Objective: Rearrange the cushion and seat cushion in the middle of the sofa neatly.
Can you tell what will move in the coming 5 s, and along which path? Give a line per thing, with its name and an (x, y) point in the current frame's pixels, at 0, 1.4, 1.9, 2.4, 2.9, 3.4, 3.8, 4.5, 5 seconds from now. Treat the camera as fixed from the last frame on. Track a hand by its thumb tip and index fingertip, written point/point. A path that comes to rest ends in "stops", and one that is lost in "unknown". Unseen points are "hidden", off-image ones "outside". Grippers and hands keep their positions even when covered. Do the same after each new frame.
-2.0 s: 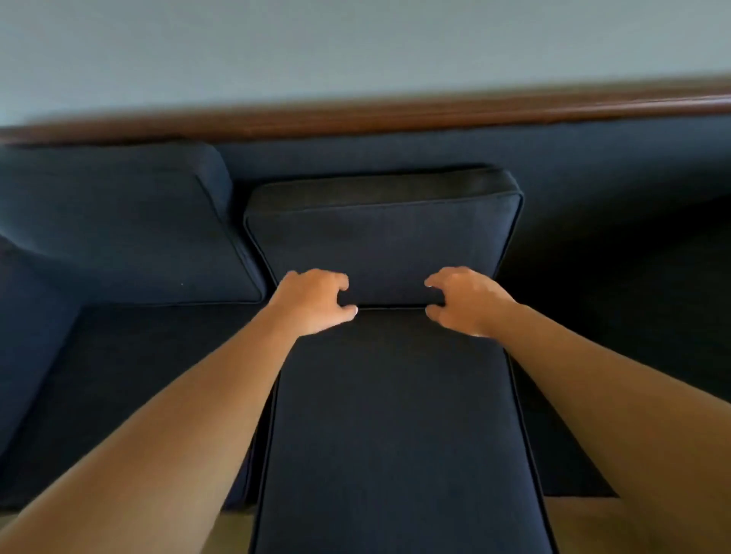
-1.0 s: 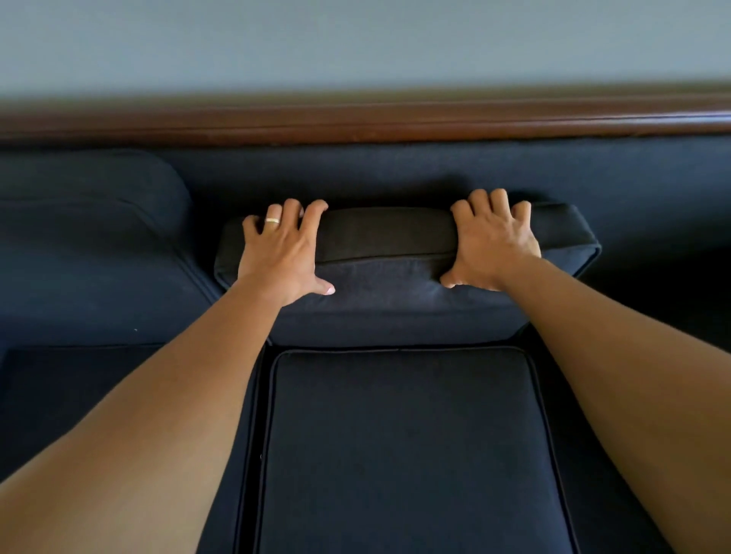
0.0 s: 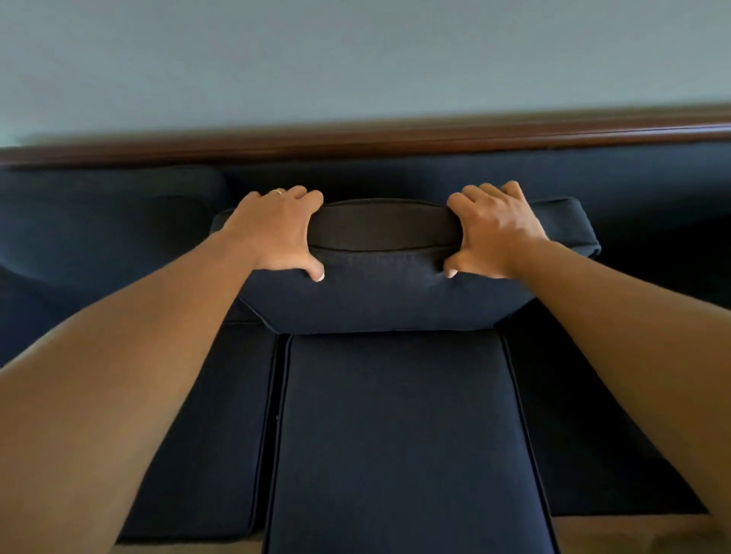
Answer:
dark navy back cushion: (400, 271) (385, 257) (377, 232) stops
dark navy seat cushion: (402, 445) (402, 445) (402, 445) (402, 445) (403, 428) (397, 396) (396, 397) (400, 412) (400, 412)
left hand: (326, 282)/(318, 210) (341, 246)/(323, 179) (376, 434)/(369, 389) outside/(378, 528) outside/(371, 536) (370, 550)/(369, 473) (367, 549)/(369, 464) (372, 489)/(361, 433) (347, 228)/(341, 176)
right hand: (443, 274)/(456, 221) (421, 241)/(427, 173) (460, 425)/(451, 379) outside/(450, 535) outside/(453, 543) (460, 544)/(440, 481) (461, 540)/(439, 473) (471, 473)/(458, 421) (436, 226)/(436, 176)

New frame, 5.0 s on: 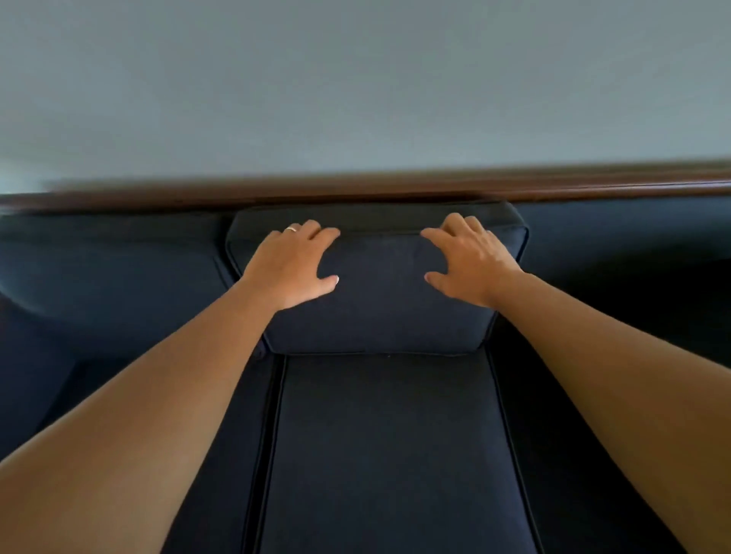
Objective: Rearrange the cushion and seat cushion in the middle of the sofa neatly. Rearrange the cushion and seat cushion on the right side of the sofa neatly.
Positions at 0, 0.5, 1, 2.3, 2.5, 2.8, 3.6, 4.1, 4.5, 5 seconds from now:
dark navy back cushion: (377, 283) (376, 277) (383, 279) (399, 263) stops
dark navy back cushion: (680, 331) (680, 331) (680, 331) (680, 331) (680, 331) (680, 331) (642, 406) (596, 385) (606, 387) (621, 384)
left hand: (341, 277)/(336, 228) (329, 267)/(318, 204) (344, 260)/(332, 203) (706, 281)/(691, 263) outside outside outside outside outside outside
right hand: (425, 276)/(425, 228) (424, 266)/(428, 202) (436, 253)/(437, 200) outside outside outside outside outside outside outside

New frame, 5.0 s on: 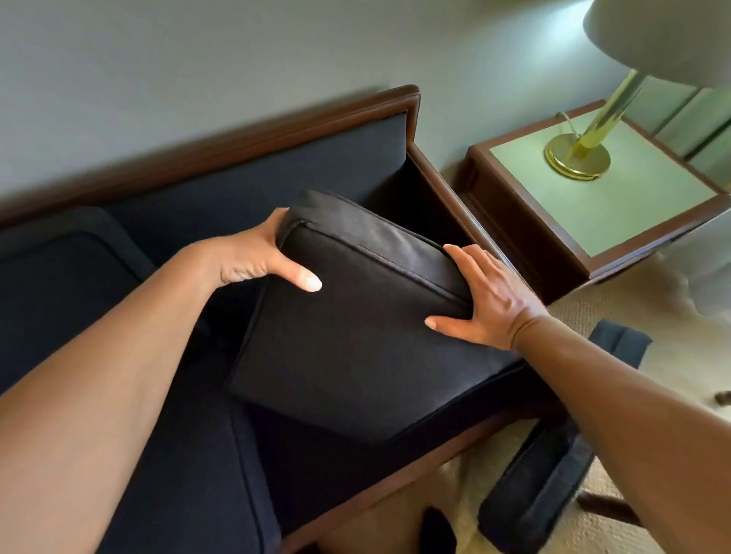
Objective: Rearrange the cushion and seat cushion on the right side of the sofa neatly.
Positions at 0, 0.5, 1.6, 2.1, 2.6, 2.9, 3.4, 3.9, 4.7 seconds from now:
dark navy back cushion: (371, 320) (368, 321) (323, 345) (339, 334) (339, 328) (331, 287) (315, 266) (307, 262) (317, 291)
left hand: (316, 294)/(315, 226) (345, 307)/(328, 269) (405, 322)/(374, 270) (297, 359)/(257, 300) (284, 324)/(247, 289) (272, 278)/(242, 255) (260, 254)/(226, 218) (286, 257)/(269, 218) (512, 411)/(498, 398)
right hand: (426, 320)/(448, 245) (463, 296)/(464, 237) (444, 309)/(448, 281) (415, 304)/(414, 231) (376, 282)/(357, 236) (362, 243)/(347, 205) (343, 222)/(327, 175) (369, 227)/(357, 186) (585, 332)/(574, 320)

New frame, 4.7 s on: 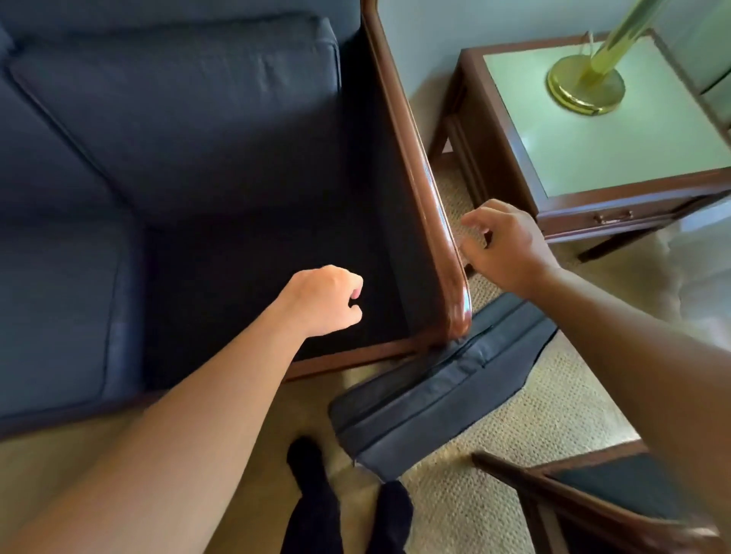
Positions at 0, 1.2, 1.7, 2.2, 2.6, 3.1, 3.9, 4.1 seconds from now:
dark navy seat cushion with zipper: (445, 388) (454, 397) (348, 441) (311, 434) (291, 439) (228, 360) (287, 330) (284, 335)
left hand: (357, 305)/(354, 294) (417, 443)/(408, 392) (269, 488)/(276, 433) (230, 492)/(234, 406) (196, 487)/(206, 427) (80, 346)/(113, 292) (228, 239)/(225, 227) (232, 256)/(224, 228)
right hand: (465, 237)/(461, 224) (520, 408)/(491, 351) (394, 461)/(386, 413) (341, 450)/(328, 386) (327, 447)/(315, 410) (256, 303)/(239, 285) (293, 228)/(295, 215) (296, 245)/(297, 219)

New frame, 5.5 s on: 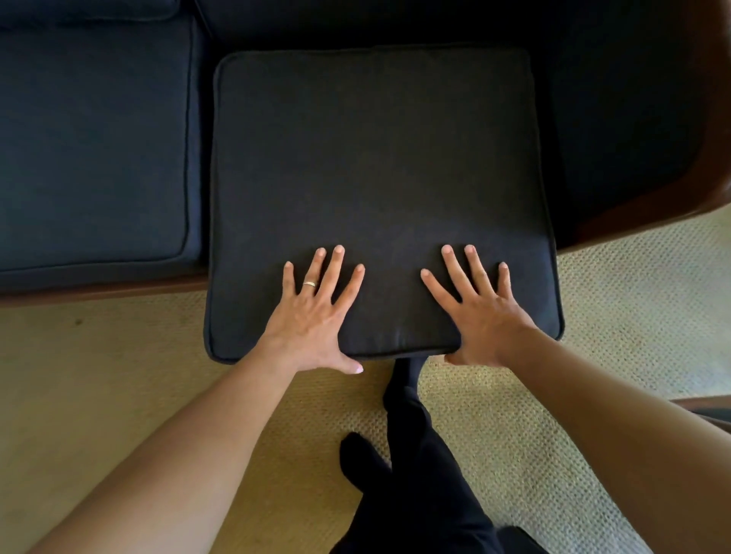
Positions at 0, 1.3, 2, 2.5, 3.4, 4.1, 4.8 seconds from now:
dark navy back cushion: (360, 21) (360, 21) (360, 21) (371, 1) (360, 1) outside outside
dark navy seat cushion with zipper: (379, 200) (380, 183) stops
left hand: (365, 368)/(355, 263) (348, 175)/(334, 158) outside outside outside outside outside
right hand: (438, 361)/(431, 266) (457, 198)/(447, 167) outside outside outside outside outside

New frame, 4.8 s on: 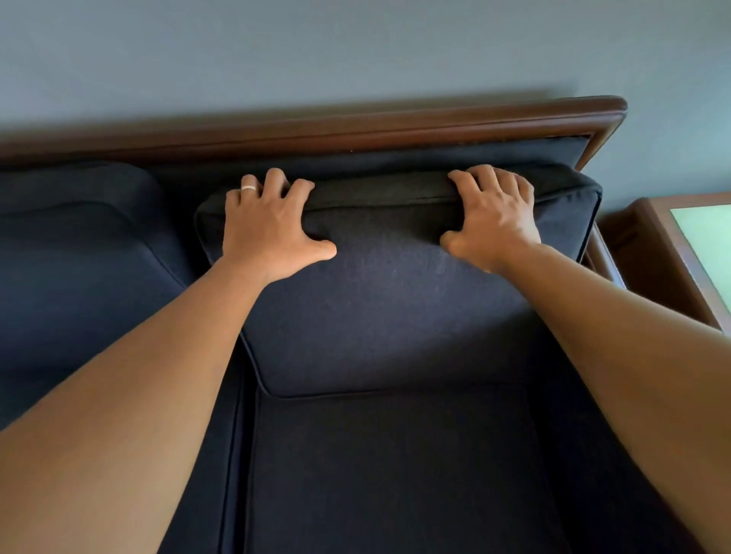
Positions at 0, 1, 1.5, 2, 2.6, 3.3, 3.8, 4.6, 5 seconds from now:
dark navy back cushion: (394, 286) (376, 230) (376, 230) (376, 230) (376, 230) (376, 230) (376, 230) (390, 253) (375, 249)
dark navy seat cushion with zipper: (400, 480) (400, 480) (400, 480) (401, 491) (399, 444) (402, 470) stops
left hand: (328, 247)/(306, 189) (385, 497)/(362, 427) outside outside outside/(355, 530) outside (375, 481)/(367, 431) (325, 250)/(298, 154) (308, 243)/(274, 162)
right hand: (441, 235)/(455, 172) (510, 472)/(506, 416) outside outside outside/(464, 529) outside/(465, 540) (491, 486)/(480, 437) (458, 239)/(470, 137) (436, 229)/(448, 144)

